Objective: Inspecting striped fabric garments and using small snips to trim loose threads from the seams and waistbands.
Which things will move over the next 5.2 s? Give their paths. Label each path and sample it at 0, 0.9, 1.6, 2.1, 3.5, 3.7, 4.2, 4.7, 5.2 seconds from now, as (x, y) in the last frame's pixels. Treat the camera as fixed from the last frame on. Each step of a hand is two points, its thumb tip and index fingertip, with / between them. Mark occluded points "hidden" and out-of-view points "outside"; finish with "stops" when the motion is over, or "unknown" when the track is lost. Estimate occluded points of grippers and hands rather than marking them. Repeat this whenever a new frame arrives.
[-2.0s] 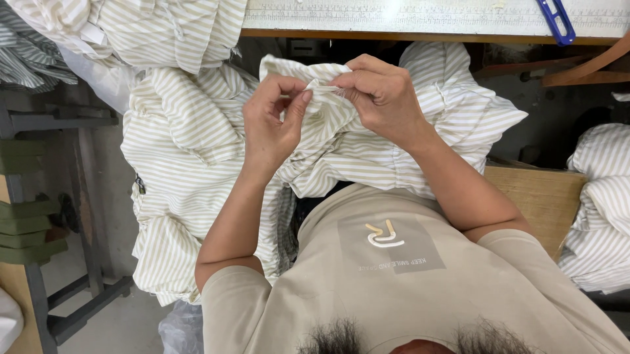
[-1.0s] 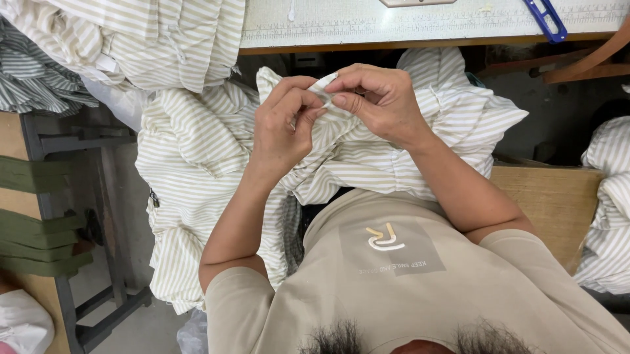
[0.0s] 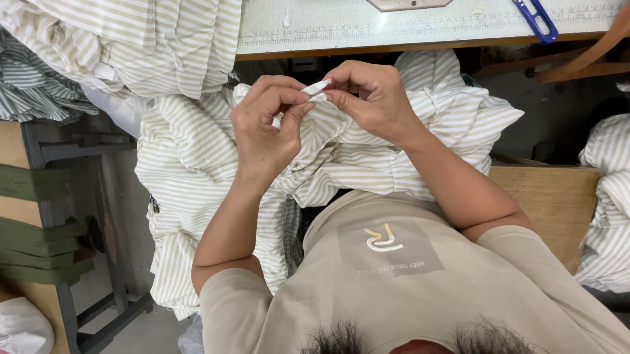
beige and white striped garment: (360, 152) (361, 140) (367, 133) (368, 126) (369, 123) (374, 123) (382, 127) (383, 158) (377, 154)
left hand: (306, 97)/(306, 106) (231, 68)/(224, 74) (215, 66)/(204, 73) (267, 57)/(261, 62) (260, 60)/(252, 64) (247, 57)/(240, 63) (244, 68)/(235, 74) (231, 132)/(231, 141) (292, 98)/(289, 100)
right hand: (323, 94)/(324, 85) (383, 115)/(384, 116) (434, 101)/(434, 106) (489, 100)/(488, 115) (444, 82)/(430, 80) (435, 96)/(443, 87) (468, 95)/(462, 90) (482, 142)/(492, 150) (370, 131)/(378, 108)

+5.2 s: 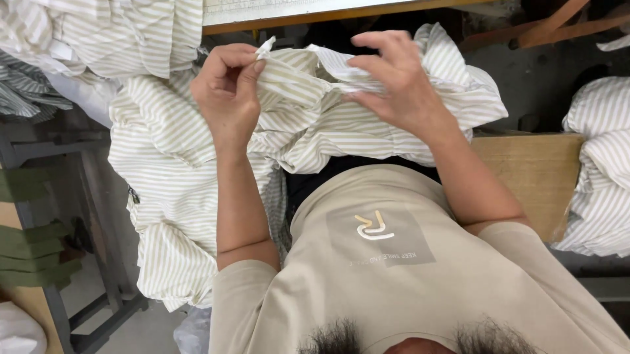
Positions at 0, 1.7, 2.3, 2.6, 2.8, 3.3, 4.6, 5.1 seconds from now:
beige and white striped garment: (354, 118) (357, 98) (335, 106) (324, 109) stops
small blue-handled thread snips: hidden hidden (344, 82) (334, 93) (336, 95) (336, 93) stops
left hand: (260, 59)/(255, 60) (309, 75)/(311, 64) (307, 73)/(312, 75) stops
right hand: (347, 96)/(352, 68) outside (341, 91)/(335, 76) (330, 92)/(318, 88) (333, 91)/(318, 88) (333, 88)/(316, 88) (331, 87)/(316, 89) (326, 84)/(330, 97)

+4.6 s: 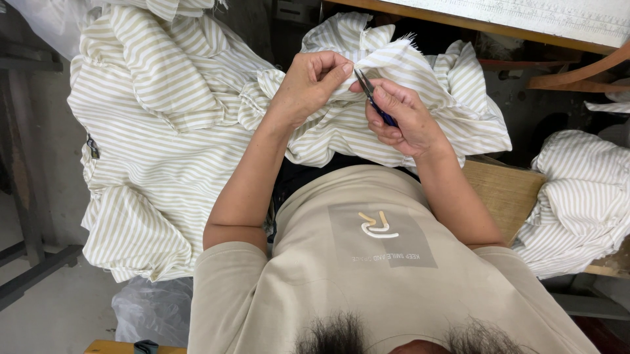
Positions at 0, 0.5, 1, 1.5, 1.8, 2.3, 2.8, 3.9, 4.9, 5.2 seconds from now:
small blue-handled thread snips: (375, 98) (372, 93) (375, 97) (395, 83) stops
left hand: (354, 66)/(353, 82) (353, 67)/(354, 78) (359, 74)/(360, 86) (362, 68)/(368, 62) (364, 67)/(370, 64) (367, 65)/(372, 68) stops
right hand: (375, 93)/(354, 89) (368, 87)/(365, 101) (373, 90)/(366, 104) (383, 87)/(381, 82) (383, 88)/(379, 80) (381, 87)/(378, 80) stops

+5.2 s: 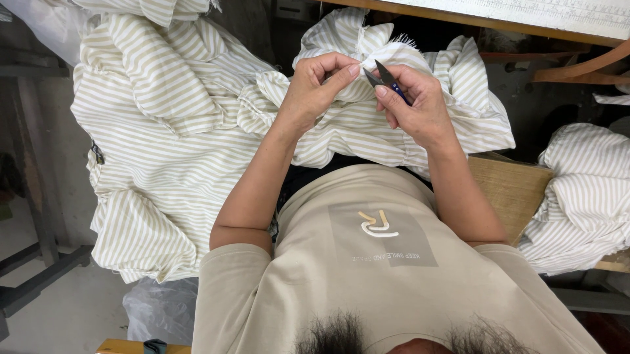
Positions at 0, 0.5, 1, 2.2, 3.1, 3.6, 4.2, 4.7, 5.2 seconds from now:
beige and white striped garment: (366, 110) (366, 110) (366, 110) (363, 129) (380, 117) (378, 115) (374, 116) (374, 118) (366, 119)
small blue-handled thread snips: (390, 84) (389, 84) (385, 91) (382, 107) (413, 74) (407, 73) (396, 81) (407, 87) (413, 83)
left hand: (360, 68)/(365, 72) (360, 68)/(365, 74) (360, 70)/(367, 78) (360, 85)/(361, 89) (370, 81)/(376, 80) (371, 77)/(369, 75) (367, 79)/(365, 70) (367, 74)/(362, 65) (357, 68)/(363, 57)
right hand: (376, 88)/(370, 77) (375, 87)/(370, 77) (374, 91)/(368, 82) (377, 93)/(379, 107) (379, 81)/(378, 72) (382, 74)/(385, 81) (372, 83)/(377, 78) (374, 86)/(377, 89) (379, 83)/(373, 91)

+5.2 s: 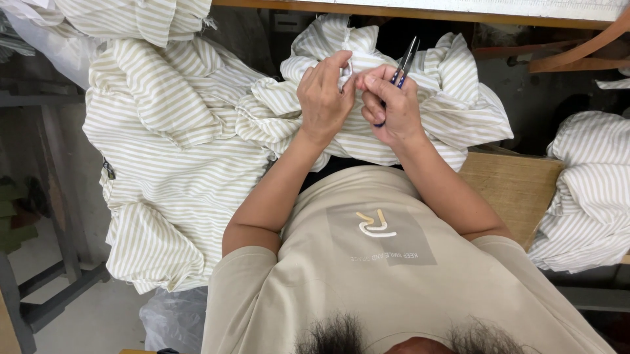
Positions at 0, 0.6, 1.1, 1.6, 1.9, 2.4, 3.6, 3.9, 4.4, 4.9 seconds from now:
beige and white striped garment: (362, 118) (369, 118) (378, 109) (366, 108) (361, 106) (366, 106) (376, 102) (373, 104) (382, 99) (376, 99)
small blue-handled thread snips: (400, 77) (379, 74) (526, 28) (410, 72) (365, 108) (400, 52) (475, 23) (401, 82) hidden hidden
left hand: (346, 68)/(349, 56) (366, 84)/(351, 41) (372, 91)/(359, 60) (334, 64)/(334, 62) (317, 59)/(318, 55) (330, 163)/(337, 161) (358, 108)/(361, 92) (330, 109)/(358, 99) (329, 51)/(361, 19) (332, 83)/(328, 63)
right hand: (366, 79)/(362, 88) (358, 76)/(370, 74) (480, 27)/(475, 36) (372, 89)/(384, 70) (349, 115)/(362, 112) (383, 60)/(387, 71) (447, 21)/(447, 23) (385, 96)/(393, 81) unknown

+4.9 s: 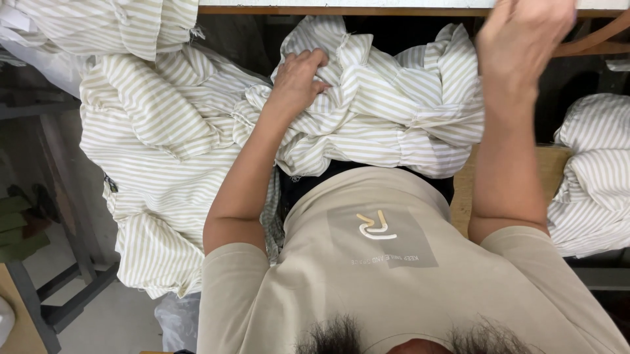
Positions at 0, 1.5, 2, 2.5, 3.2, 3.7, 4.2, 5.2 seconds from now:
beige and white striped garment: (374, 103) (357, 119) (351, 139) (349, 134) (353, 146) (351, 142) (358, 131) (362, 136)
left hand: (327, 88)/(322, 67) (315, 143)/(315, 135) (277, 116)/(279, 117) (305, 123)/(310, 122) (274, 115)/(278, 122) (301, 114)/(304, 114) (311, 117)/(310, 116) (309, 93)/(309, 98)

